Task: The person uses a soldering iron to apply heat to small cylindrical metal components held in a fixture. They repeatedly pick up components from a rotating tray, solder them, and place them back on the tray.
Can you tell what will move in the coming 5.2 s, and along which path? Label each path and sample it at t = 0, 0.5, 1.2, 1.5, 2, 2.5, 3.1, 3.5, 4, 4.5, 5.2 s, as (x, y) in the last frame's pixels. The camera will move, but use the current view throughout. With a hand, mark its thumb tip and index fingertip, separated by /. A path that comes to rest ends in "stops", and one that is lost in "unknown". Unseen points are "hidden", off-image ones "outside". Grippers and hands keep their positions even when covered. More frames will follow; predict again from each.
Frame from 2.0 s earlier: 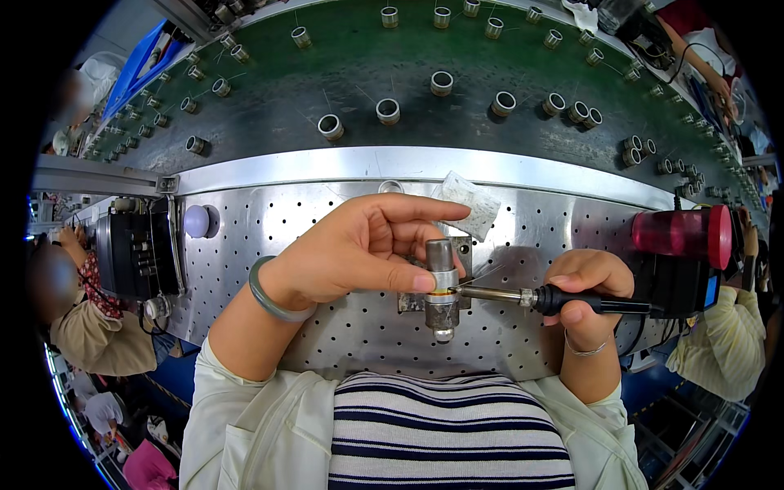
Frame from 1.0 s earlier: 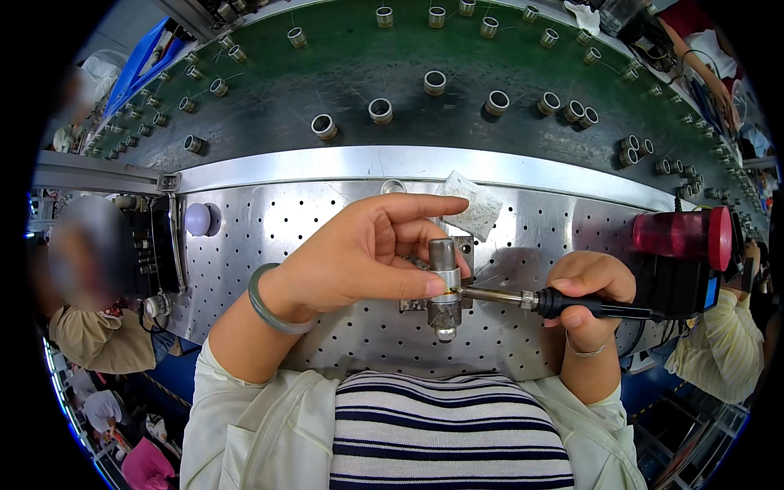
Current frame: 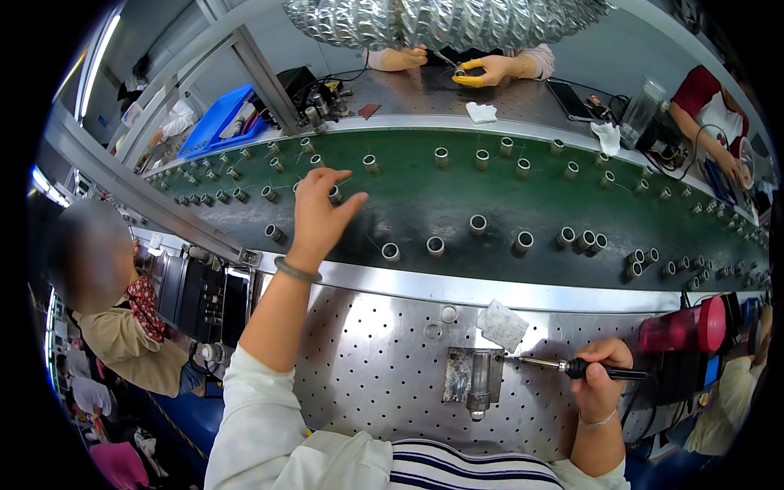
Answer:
soldering iron with black handle: (576, 367) (577, 375) (563, 387) (558, 395) (557, 394) (557, 395) (559, 395) (559, 398) (569, 391) stops
metal cylinder with wire leads: (435, 246) (468, 310) (474, 379) (478, 382) (484, 381) (486, 381) (487, 380) (489, 380) (491, 380) (493, 380) (499, 379)
left hand: (360, 200)/(350, 180) (462, 319)/(464, 301) (475, 378)/(496, 327) (480, 383)/(502, 352) (470, 393)/(475, 382) (471, 392)/(476, 381) (483, 382)/(510, 335) (486, 389)/(512, 331) (484, 386)/(508, 332) (484, 386)/(509, 332) (494, 388)/(516, 331)
right hand: (591, 367)/(588, 360) (593, 372)/(587, 363) (573, 389)/(576, 376) (566, 398)/(569, 383) (561, 405)/(567, 384) (560, 406)/(567, 384) (560, 406)/(568, 386) (561, 405)/(570, 387) (576, 396)/(580, 380) (573, 399)/(579, 381) (571, 405)/(580, 383)

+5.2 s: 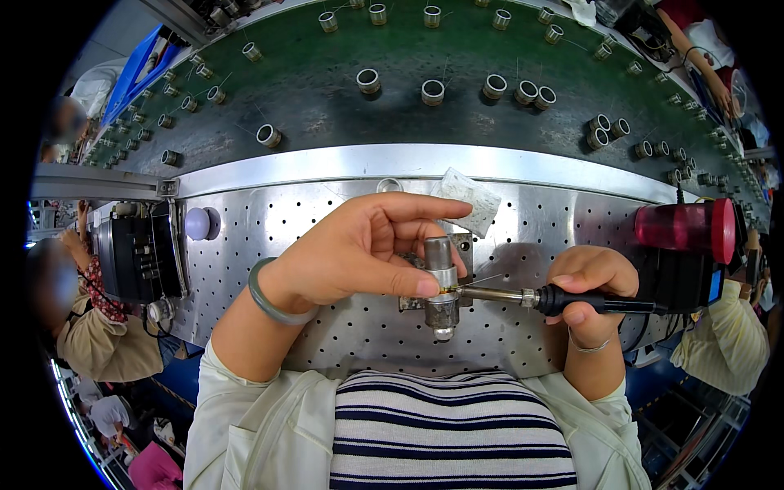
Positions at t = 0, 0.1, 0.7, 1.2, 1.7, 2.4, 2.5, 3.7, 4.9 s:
soldering iron with black handle: (551, 300) (550, 300) (558, 298) (582, 286) (573, 273) (577, 274) (576, 275) (550, 301) (556, 295)
metal cylinder with wire leads: (442, 282) (443, 282) (446, 281) (446, 261) (230, 80) stops
metal cylinder with wire leads: (369, 81) (369, 81) (369, 81) (369, 81) (369, 81) (407, 196) (420, 215) (453, 278) (457, 274)
left hand: (439, 295)/(467, 208) (440, 294)/(468, 208) (451, 292)/(473, 207) (439, 267)/(470, 185) (243, 86)/(234, 72) (402, 202)/(412, 166) (410, 220)/(424, 184) (435, 302)/(433, 282) (435, 301)/(441, 280)
right hand: (553, 318)/(565, 286) (552, 316)/(563, 285) (559, 315)/(570, 284) (603, 292)/(596, 269) (594, 274)/(588, 256) (597, 274)/(592, 261) (595, 275)/(590, 262) (553, 315)/(561, 286) (562, 312)/(570, 281)

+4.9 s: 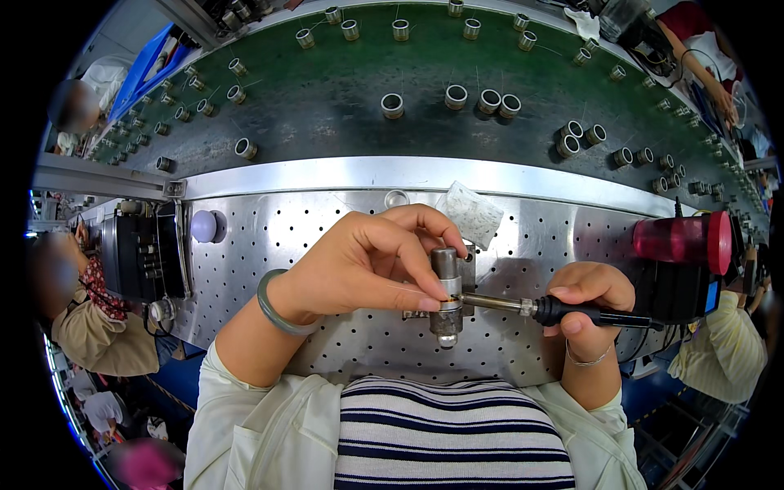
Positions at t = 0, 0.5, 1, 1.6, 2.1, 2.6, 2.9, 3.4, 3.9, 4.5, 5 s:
soldering iron with black handle: (549, 310) (550, 310) (551, 314) (566, 303) (564, 303) (559, 307) (559, 308) (562, 305) (590, 284) (584, 275) (588, 260)
metal cylinder with wire leads: (450, 290) (451, 290) (453, 290) (459, 290) (461, 288) (462, 287) (465, 286) (468, 285) (372, 118) (247, 91) (247, 91)
left hand: (429, 314)/(434, 295) (431, 313)/(441, 291) (450, 291)/(478, 221) (445, 299)/(475, 219) (449, 297)/(476, 220) (451, 296)/(478, 220) (459, 299)/(481, 217) (466, 297)/(482, 214) (369, 126)/(364, 78) (344, 125)/(336, 95) (354, 174)/(351, 156)
right hand: (554, 327)/(562, 296) (556, 324)/(563, 297) (553, 328)/(562, 301) (575, 314)/(578, 287) (570, 315)/(576, 289) (560, 323)/(571, 292) (561, 324)/(571, 293) (564, 319)/(574, 292) (611, 285)/(604, 271) (601, 273)/(595, 264) (608, 250)/(602, 268)

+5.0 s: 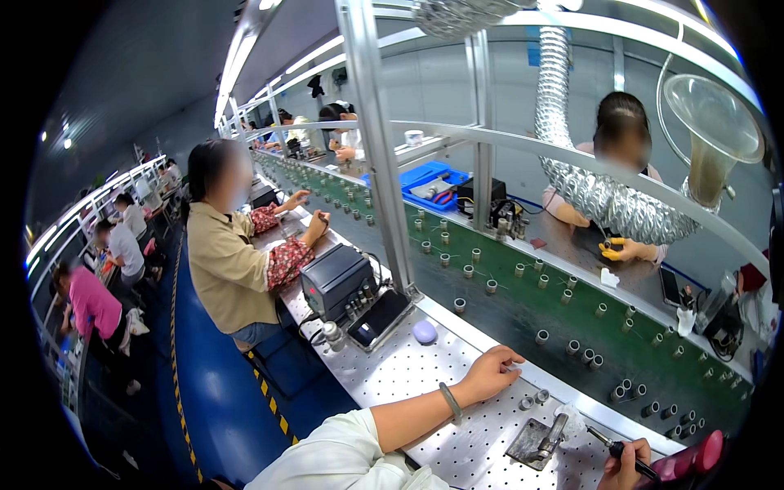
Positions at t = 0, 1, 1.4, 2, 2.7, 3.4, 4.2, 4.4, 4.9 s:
soldering iron with black handle: (617, 450) (621, 438) (620, 444) (622, 446) (608, 462) (602, 463) stops
metal cylinder with wire leads: (541, 397) (541, 397) (541, 397) (562, 398) (560, 435) stops
left hand: (519, 369)/(523, 359) (515, 357)/(519, 353) (525, 362)/(535, 352) (558, 397)/(566, 393) (566, 401)/(575, 404) (554, 441)/(562, 431) stops
right hand: (630, 444)/(624, 456) (632, 432)/(628, 441) (633, 438)/(627, 444) (635, 442)/(628, 445) (617, 462)/(619, 457) (606, 468)/(611, 458) (599, 475)/(611, 460) stops

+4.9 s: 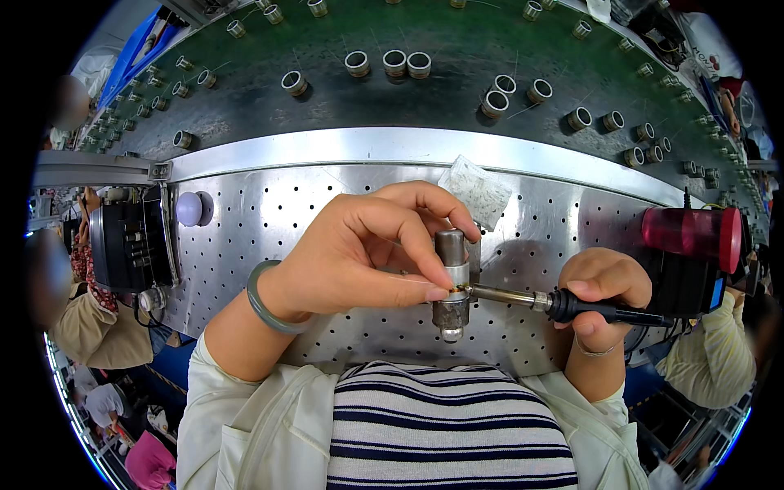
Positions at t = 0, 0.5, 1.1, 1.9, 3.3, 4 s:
soldering iron with black handle: (564, 305) (565, 302) (584, 292) (570, 297) (584, 293) (596, 258)
metal cylinder with wire leads: (456, 279) (457, 279) (460, 279) (459, 278) (466, 273) (217, 71)
left hand: (437, 300)/(439, 283) (453, 278)/(481, 193) (445, 286)/(476, 195) (448, 287)/(473, 197) (458, 284)/(479, 191) (236, 65)/(223, 52)
right hand: (562, 326)/(575, 288) (564, 323)/(578, 286) (599, 305)/(598, 277) (577, 314)/(583, 281) (596, 303)/(599, 275) (622, 259)/(611, 247)

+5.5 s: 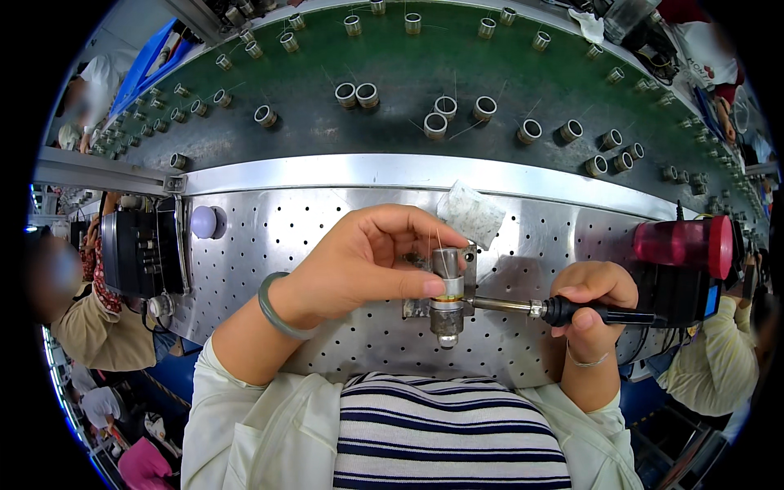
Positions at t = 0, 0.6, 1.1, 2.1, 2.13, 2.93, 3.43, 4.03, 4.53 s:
left hand: (436, 294)/(457, 244) (438, 311)/(437, 292) (436, 308)/(446, 281) (435, 295)/(469, 213) (433, 296)/(468, 213) (447, 298)/(470, 217) stops
right hand: (570, 317)/(571, 296) (561, 326)/(567, 296) (554, 327)/(563, 294) (580, 312)/(582, 287) (579, 313)/(581, 287) (568, 311)/(572, 284) (562, 316)/(569, 288) (558, 324)/(568, 291) (566, 319)/(574, 286)

